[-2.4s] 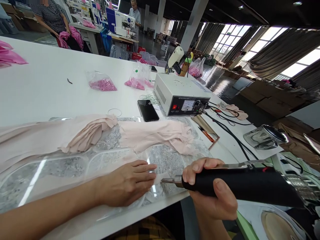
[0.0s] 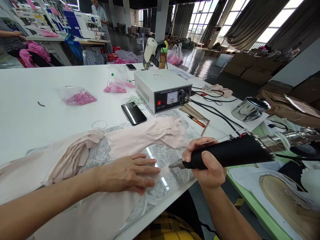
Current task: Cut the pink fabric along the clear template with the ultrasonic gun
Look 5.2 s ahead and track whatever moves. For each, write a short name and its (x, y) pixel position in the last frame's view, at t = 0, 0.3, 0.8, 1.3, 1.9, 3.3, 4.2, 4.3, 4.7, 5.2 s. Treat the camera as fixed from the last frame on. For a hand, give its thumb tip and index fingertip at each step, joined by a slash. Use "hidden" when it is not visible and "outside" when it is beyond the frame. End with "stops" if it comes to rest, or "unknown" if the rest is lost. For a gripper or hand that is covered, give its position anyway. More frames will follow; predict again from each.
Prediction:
black ultrasonic cutting gun: (227, 153) (228, 152) (223, 147) (227, 165) (228, 175) (204, 184) (199, 190) (199, 190) (196, 195) (236, 177)
pale pink fabric piece: (102, 210) (103, 208) (106, 205) (97, 207) (95, 210) (90, 222) (90, 226) (91, 225) (92, 226) (79, 218)
left hand: (145, 194)/(156, 189) (145, 193)/(143, 189) (144, 192)/(145, 189) (143, 195)/(145, 191) (142, 197)/(145, 192) (146, 199)/(141, 191) (143, 199)/(141, 192) (143, 199)/(141, 192) (144, 199)/(143, 191) (146, 201)/(150, 184)
right hand: (204, 152)/(199, 146) (204, 150)/(201, 145) (202, 146)/(198, 141) (213, 163)/(204, 154) (202, 172)/(197, 164) (190, 184)/(181, 173) (180, 192)/(175, 183) (180, 193)/(174, 182) (173, 198)/(167, 186) (222, 176)/(209, 164)

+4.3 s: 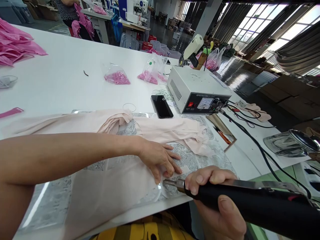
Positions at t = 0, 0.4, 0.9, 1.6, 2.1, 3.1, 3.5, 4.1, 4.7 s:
black ultrasonic cutting gun: (254, 203) (253, 207) (293, 208) (270, 196) (240, 186) (244, 183) (227, 175) stops
pale pink fabric piece: (113, 188) (112, 189) (108, 178) (125, 162) (126, 200) (124, 199) (123, 207) (139, 199) (142, 197)
left hand: (158, 186)/(158, 179) (158, 186)/(160, 179) (163, 189)/(169, 175) (137, 206)/(150, 196) (143, 177)/(147, 168) (148, 168)/(152, 170) (146, 172)/(149, 174) (148, 177)/(156, 174) (146, 177)/(155, 173)
right hand: (225, 197)/(217, 184) (218, 199)/(210, 186) (272, 200)/(254, 182) (252, 189)/(237, 176) (223, 179)/(214, 168) (227, 173)/(219, 162) (213, 168)/(203, 158) stops

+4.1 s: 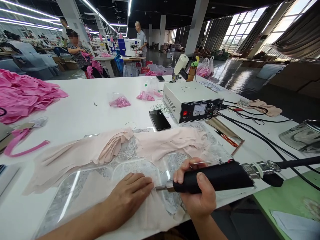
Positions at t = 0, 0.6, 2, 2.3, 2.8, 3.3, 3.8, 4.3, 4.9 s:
black ultrasonic cutting gun: (215, 178) (214, 179) (208, 178) (205, 176) (203, 175) (202, 173) (215, 181) (214, 183) (224, 191)
right hand: (200, 172)/(193, 165) (200, 174)/(192, 165) (191, 170)/(186, 161) (189, 168)/(184, 160) (186, 167)/(183, 162) (184, 165)/(180, 161) (198, 173)/(192, 167) (191, 175)/(187, 169) (205, 183)/(198, 174)

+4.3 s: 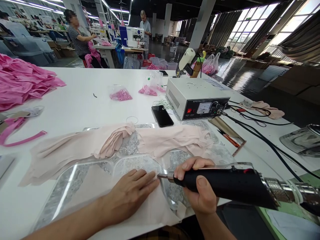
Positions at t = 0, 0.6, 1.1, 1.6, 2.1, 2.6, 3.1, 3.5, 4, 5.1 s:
black ultrasonic cutting gun: (225, 185) (236, 193) (248, 198) (262, 207) (249, 203) (262, 206) (250, 201) (239, 192) (229, 188) (273, 223)
pale pink fabric piece: (142, 212) (139, 213) (140, 213) (112, 190) (109, 190) (106, 181) (104, 184) (103, 183) (104, 183) (115, 186)
left hand: (147, 188)/(158, 182) (146, 188)/(157, 186) (146, 186)/(156, 185) (154, 204)/(161, 197) (156, 204)/(161, 198) (148, 193)/(154, 187) (151, 204)/(157, 196) (150, 204)/(157, 196) (151, 204)/(157, 196) (162, 221)/(166, 203)
right hand: (200, 175)/(196, 169) (215, 184)/(207, 174) (223, 188)/(212, 177) (240, 202)/(225, 189) (222, 195)/(213, 183) (233, 198)/(222, 186) (230, 196)/(216, 186) (216, 187)/(207, 177) (203, 182)/(198, 175) (263, 235)/(244, 209)

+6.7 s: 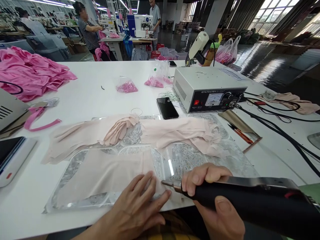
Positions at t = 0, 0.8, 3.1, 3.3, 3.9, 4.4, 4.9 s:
black ultrasonic cutting gun: (247, 200) (271, 216) hidden outside outside (305, 190) (296, 184)
pale pink fabric piece: (111, 173) (110, 175) (93, 164) stops
pale pink fabric piece: hidden hidden (176, 146) (159, 175) (153, 192) (156, 191) (157, 190)
left hand: (167, 219)/(169, 192) (166, 218)/(168, 193) (167, 167)/(165, 175) (143, 184)/(142, 195) (170, 179)/(183, 173) (171, 174)/(185, 167) (172, 174)/(183, 168)
right hand: (219, 195)/(209, 184) (244, 210)/(227, 194) unknown

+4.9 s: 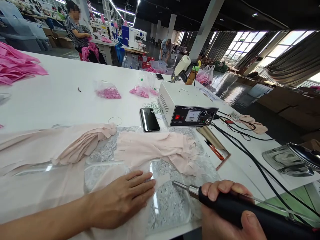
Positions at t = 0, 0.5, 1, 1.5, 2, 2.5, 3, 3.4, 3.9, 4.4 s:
black ultrasonic cutting gun: (260, 216) (257, 212) (253, 209) (247, 204) (247, 202) (234, 199) (247, 208) (245, 207) (242, 206) (246, 211)
pale pink fabric piece: (122, 228) (122, 228) (122, 228) (121, 229) (121, 231) (121, 232) (121, 232) (121, 233) (119, 233) outside
left hand: (144, 202)/(158, 193) (144, 202)/(159, 192) (145, 202)/(158, 192) (144, 202)/(156, 192) (146, 203)/(156, 194) (146, 204)/(156, 194) (146, 203)/(156, 194) (146, 203)/(156, 195) (147, 203)/(156, 195) (137, 219)/(150, 205)
right hand: (244, 211)/(234, 193) (241, 207)/(230, 189) (233, 200)/(227, 191) (227, 193)/(222, 183) (226, 193)/(220, 182) (215, 190)/(210, 181) (226, 198)/(216, 187) (224, 198)/(215, 187) (222, 197)/(214, 185) (223, 200)/(214, 187)

